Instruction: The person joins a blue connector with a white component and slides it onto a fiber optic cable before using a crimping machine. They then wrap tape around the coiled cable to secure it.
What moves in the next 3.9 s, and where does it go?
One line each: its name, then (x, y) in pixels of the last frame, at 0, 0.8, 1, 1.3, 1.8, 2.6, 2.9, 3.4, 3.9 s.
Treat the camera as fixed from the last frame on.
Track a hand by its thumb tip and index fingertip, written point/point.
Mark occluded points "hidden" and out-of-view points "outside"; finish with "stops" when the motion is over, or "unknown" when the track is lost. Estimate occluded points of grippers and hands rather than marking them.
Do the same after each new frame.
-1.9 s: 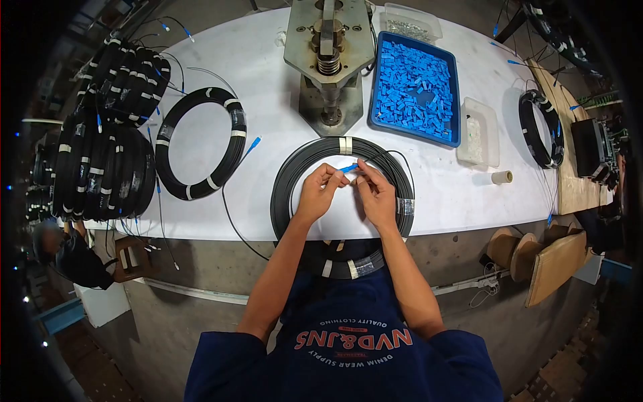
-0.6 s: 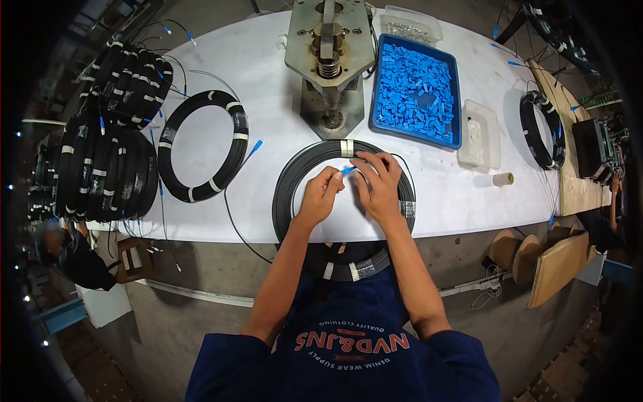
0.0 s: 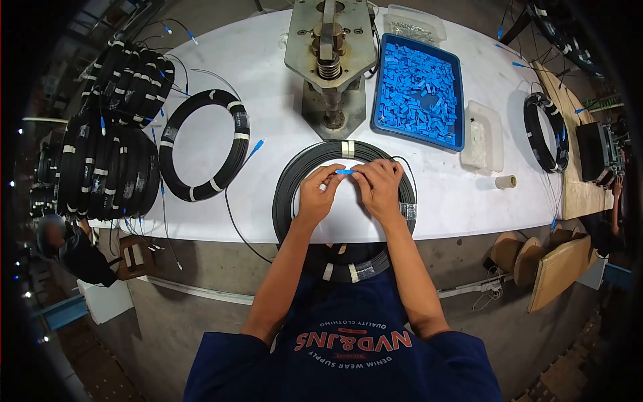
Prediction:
blue fiber connector: (344, 172) (345, 176) (345, 177) (345, 177) (345, 174) (345, 175) (354, 169) (401, 161) (457, 161)
left hand: (343, 176)/(343, 169) (346, 181)/(346, 173) (347, 182)/(346, 173) (347, 182)/(346, 174) (345, 178)/(343, 169) (346, 179)/(346, 171) (355, 173)/(355, 165) (395, 164)/(399, 157) (448, 163)/(452, 157)
right hand: (356, 175)/(356, 171) (355, 177)/(357, 174) (356, 178)/(357, 175) (356, 180)/(356, 176) (357, 177)/(359, 172) (357, 176)/(358, 174) (359, 175)/(360, 172) (399, 167)/(399, 161) (446, 164)/(446, 165)

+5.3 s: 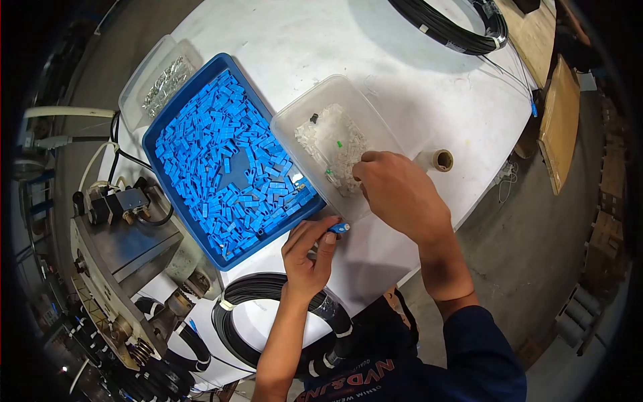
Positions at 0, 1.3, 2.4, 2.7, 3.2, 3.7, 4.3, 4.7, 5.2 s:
small white plastic cap: hidden (348, 184) (338, 219) (337, 219) (336, 221) (357, 206) hidden hidden hidden
right hand: (370, 181)/(368, 182) (357, 193)/(356, 183) (346, 225)/(340, 212) (345, 224)/(340, 209) (346, 224)/(341, 206) (353, 206)/(355, 202) (353, 173)/(344, 166) (352, 150)/(339, 125) (359, 176)/(350, 157)

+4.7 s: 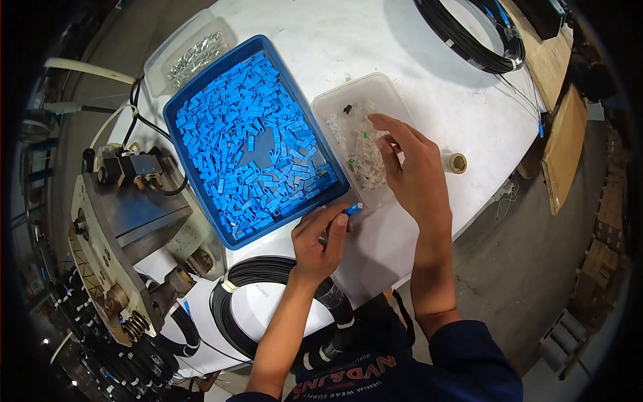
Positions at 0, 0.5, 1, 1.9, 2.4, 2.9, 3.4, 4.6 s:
blue fiber connector: (353, 209) (354, 208) (353, 207) (351, 205) (348, 206) (346, 205) (346, 205) (337, 212)
small white plastic cap: hidden hidden hidden hidden (361, 181) (359, 195) (354, 199) (342, 204)
left hand: (341, 216)/(344, 207) (342, 214)/(345, 206) (341, 213)/(345, 202) (340, 211)/(345, 198) (340, 213)/(340, 205) (337, 214)/(337, 205) (337, 215)/(337, 207) (327, 219)/(330, 214)
right hand: (382, 142)/(374, 116) (380, 169)/(374, 150) (379, 173)/(376, 158) (371, 181)/(367, 175) (369, 186)/(369, 177) (367, 201)/(363, 188) (363, 202)/(359, 190) (344, 222)/(346, 197)

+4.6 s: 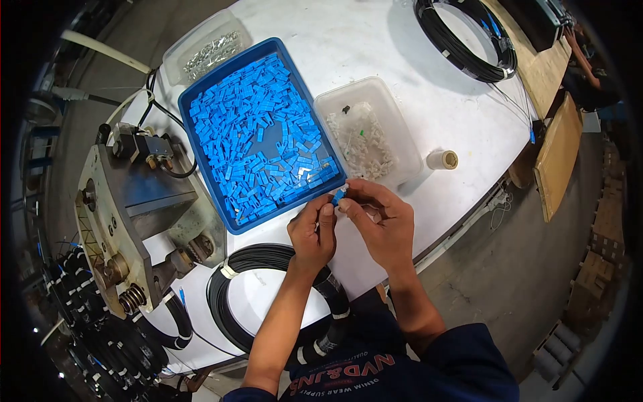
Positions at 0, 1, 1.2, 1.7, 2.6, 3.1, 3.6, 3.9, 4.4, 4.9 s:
black coiled fiber optic cable: (278, 303) (278, 303) (278, 303) (276, 306) (284, 285) (281, 301) (267, 328) (247, 342) (193, 309) (179, 349)
blue fiber connector: (339, 197) (337, 197) (333, 194) (224, 266) (206, 219) (208, 247) (162, 291) (196, 337) (301, 340) outside
left hand: (328, 204)/(331, 200) (329, 205)/(331, 194) (322, 205)/(324, 197) (218, 303)/(221, 294) (211, 332)/(202, 317) (228, 325)/(213, 317) (223, 354)/(205, 349) (206, 379)/(186, 374) (163, 376)/(137, 382) (152, 357)/(119, 353)
right hand: (345, 204)/(348, 182) (343, 207)/(346, 189) (330, 232)/(342, 196) (300, 289)/(303, 253) (296, 271)/(297, 241) (303, 284)/(303, 259) (285, 336)/(274, 319) (280, 347)/(282, 332) (255, 288)/(265, 260) (340, 295)/(383, 283)

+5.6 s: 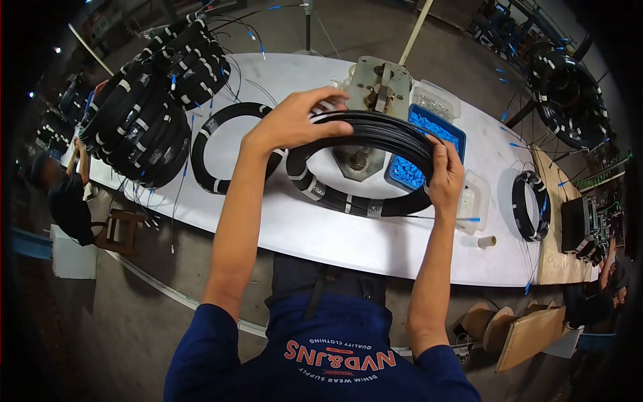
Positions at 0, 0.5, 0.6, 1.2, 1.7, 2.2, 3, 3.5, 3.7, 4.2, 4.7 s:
black coiled fiber optic cable: (364, 164) (368, 164) (367, 163) (380, 161) (372, 162) stops
blue fiber connector: (472, 219) (471, 217) (470, 215) (465, 222) (463, 221) hidden hidden hidden hidden hidden (434, 231)
left hand: (346, 132)/(346, 102) (313, 129)/(322, 117) (325, 138)/(322, 115) (356, 141)/(344, 113) (325, 146)/(323, 125) (338, 138)/(338, 111) (337, 140)/(326, 102) (322, 124)/(305, 91) (305, 126)/(286, 96) (332, 215)/(332, 207) (404, 254)/(404, 251)
right hand: (436, 145)/(428, 139) (453, 141)/(444, 134) (453, 142)/(444, 134) (458, 152)/(446, 151) (421, 165)/(438, 151) (418, 174)/(432, 164) (444, 172)/(465, 161) (437, 173)/(452, 160) (440, 178)/(453, 164) (440, 221)/(446, 210) (439, 252)/(441, 248)

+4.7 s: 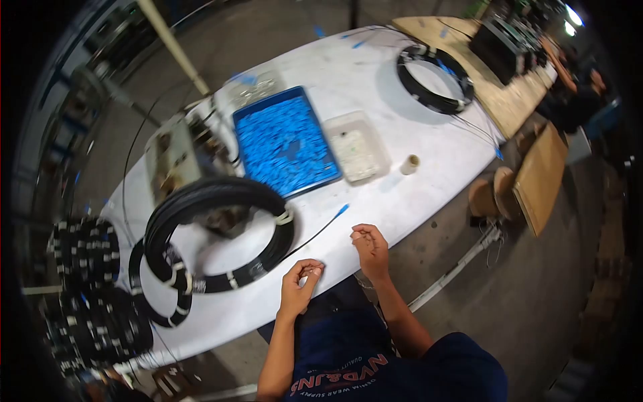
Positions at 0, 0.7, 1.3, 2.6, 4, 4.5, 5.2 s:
black coiled fiber optic cable: (219, 235) (219, 235) (219, 235) (219, 235) (222, 252) (223, 251) (226, 247)
roll of clear wrapping tape: (410, 164) (411, 165) (381, 202) (254, 260) (223, 253) (211, 257) (216, 252)
left hand: (319, 270)/(319, 264) (399, 191)/(396, 176) (371, 202)/(369, 187) (206, 264)/(202, 256) (153, 275)/(153, 256) (156, 274)/(156, 250) (182, 260)/(166, 233)
right hand: (355, 234)/(354, 228) (406, 169)/(418, 161) (387, 208)/(384, 184) (241, 262)/(241, 248) (210, 252)/(206, 236) (196, 260)/(192, 237) (204, 245)/(195, 235)

